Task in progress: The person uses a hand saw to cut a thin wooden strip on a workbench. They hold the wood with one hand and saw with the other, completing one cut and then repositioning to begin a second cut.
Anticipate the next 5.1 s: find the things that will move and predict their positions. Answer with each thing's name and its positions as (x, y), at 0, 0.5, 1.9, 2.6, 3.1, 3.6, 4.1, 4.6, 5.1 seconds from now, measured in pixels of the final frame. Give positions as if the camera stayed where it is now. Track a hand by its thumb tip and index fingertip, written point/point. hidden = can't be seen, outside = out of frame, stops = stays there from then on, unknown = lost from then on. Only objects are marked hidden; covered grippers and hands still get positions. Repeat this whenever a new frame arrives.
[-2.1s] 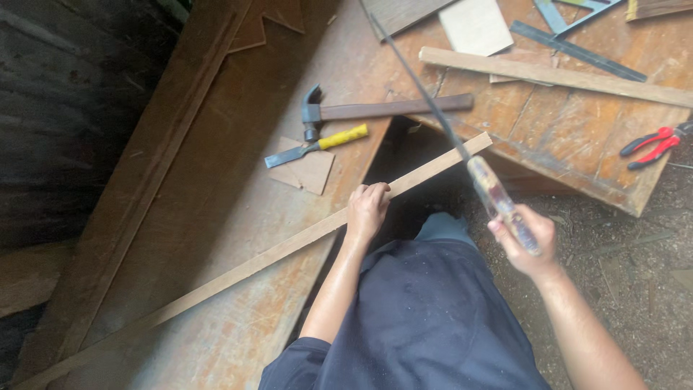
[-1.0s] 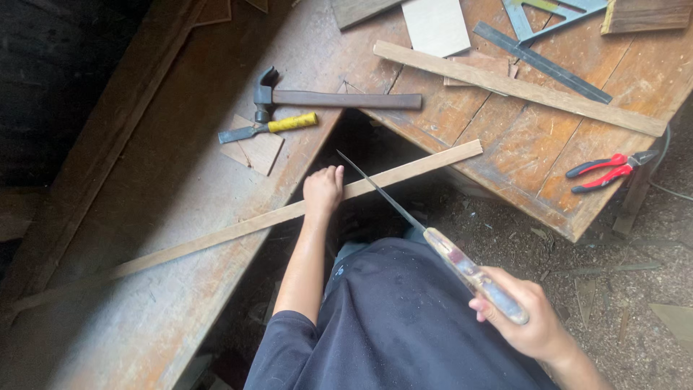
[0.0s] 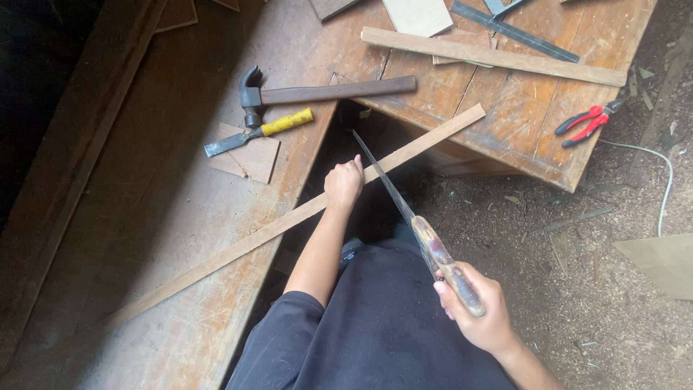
hand saw with wooden handle: (415, 219) (406, 218) (417, 204) (394, 193) (395, 187) (388, 173) stops
right hand: (438, 289)/(437, 281) (429, 284)/(432, 275) (445, 263)/(443, 257) (413, 241)/(415, 239) (416, 239)/(417, 236) (403, 215)/(403, 213) stops

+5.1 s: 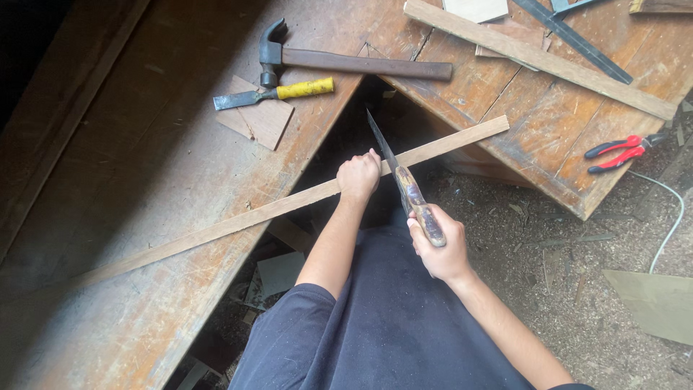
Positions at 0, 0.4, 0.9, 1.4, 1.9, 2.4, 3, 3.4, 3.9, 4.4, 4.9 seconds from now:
hand saw with wooden handle: (401, 172) (399, 175) (398, 173) (402, 192) (405, 179) (390, 169) (410, 187) (397, 173) (395, 186) (412, 208) (391, 160)
right hand: (410, 221)/(410, 218) (408, 223)/(408, 220) (408, 224)/(408, 221) (407, 243)/(409, 233) (416, 239)/(416, 234) (402, 219)/(402, 212) (426, 246)/(425, 241) (410, 226)/(409, 222) (405, 244)/(407, 239) (431, 278)/(431, 269) (399, 200)/(398, 197)

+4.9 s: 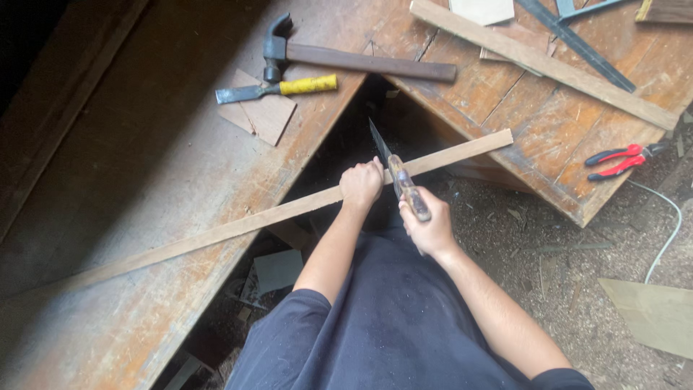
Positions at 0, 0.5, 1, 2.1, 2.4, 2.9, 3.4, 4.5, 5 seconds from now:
hand saw with wooden handle: (395, 166) (430, 227) (389, 164) (402, 184) (430, 235) (393, 174) (428, 219) (432, 230) (397, 185)
long thin wooden strip: (274, 214) (276, 217) (272, 219) (265, 223) (267, 221) (266, 220) (268, 219) (266, 218) (263, 223)
right hand: (401, 205)/(401, 202) (452, 307)/(451, 298) (396, 202)/(396, 196) (407, 237)/(409, 235) (450, 320)/(452, 306) (395, 211)/(397, 215) (454, 301)/(442, 274) (465, 311)/(457, 293) (408, 231)/(406, 231)

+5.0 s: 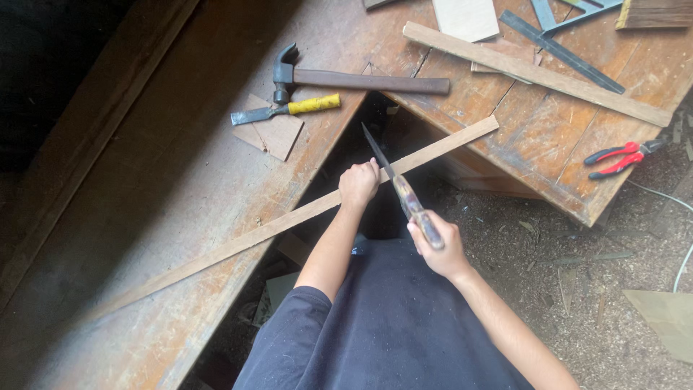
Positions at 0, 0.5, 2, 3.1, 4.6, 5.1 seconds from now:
hand saw with wooden handle: (398, 181) (400, 195) (406, 186) (406, 210) (428, 204) (429, 210)
long thin wooden strip: (274, 227) (264, 222) (277, 207) (280, 217) stops
left hand: (374, 160)/(369, 178) (379, 163)/(374, 183) (375, 157)/(370, 177) (374, 162)/(369, 182) (385, 179)/(376, 175) (386, 178)/(373, 170)
right hand: (411, 225)/(410, 225) (407, 250)/(407, 248) (418, 240)/(417, 229) (418, 263)/(418, 259) (442, 264)/(443, 256) (446, 271)/(443, 264)

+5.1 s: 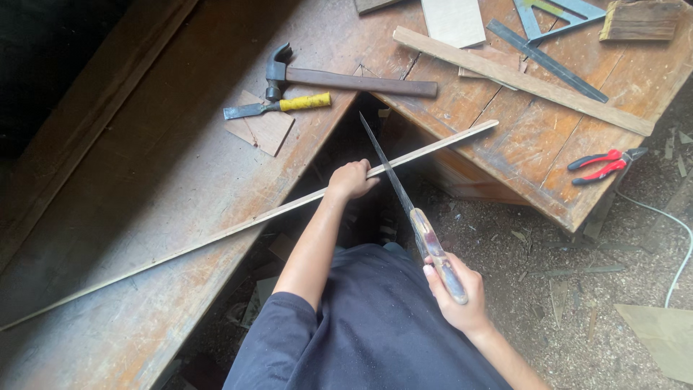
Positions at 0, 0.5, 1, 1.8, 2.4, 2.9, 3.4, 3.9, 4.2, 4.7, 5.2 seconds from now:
hand saw with wooden handle: (414, 209) (412, 219) (405, 211) (410, 207) (406, 204) (405, 209) (388, 180) (397, 212) (377, 167) (401, 229) (394, 193)
long thin wooden strip: (266, 216) (270, 214) (275, 210) (268, 212) (266, 207) (269, 203) (270, 197) (265, 204) (267, 208) stops
left hand: (378, 180)/(366, 172) (371, 181)/(364, 175) (369, 180)/(363, 176) (374, 183)/(367, 170) (377, 186)/(360, 168) (363, 178)/(360, 175) stops
right hand: (429, 270)/(426, 263) (424, 275)/(425, 266) (415, 268)/(413, 262) (428, 263)/(427, 255) (419, 260)/(419, 252) (416, 267)/(415, 260) (399, 231)/(399, 226) (407, 264)/(407, 260) (385, 215)/(385, 211) (410, 280)/(408, 276) (402, 243)/(401, 238)

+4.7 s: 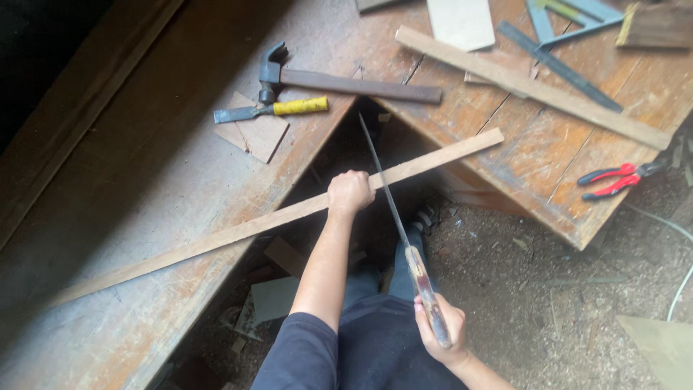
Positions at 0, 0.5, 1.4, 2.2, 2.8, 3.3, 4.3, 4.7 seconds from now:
hand saw with wooden handle: (408, 245) (400, 207) (402, 204) (399, 192) (405, 235) (411, 217) (400, 193) (419, 241)
right hand: (419, 300)/(417, 296) (410, 259)/(409, 255) (413, 257)/(412, 252) (413, 247)/(411, 244) (419, 296)/(417, 294) (426, 274)/(422, 272) (413, 250)/(410, 247) (432, 296)/(430, 292)

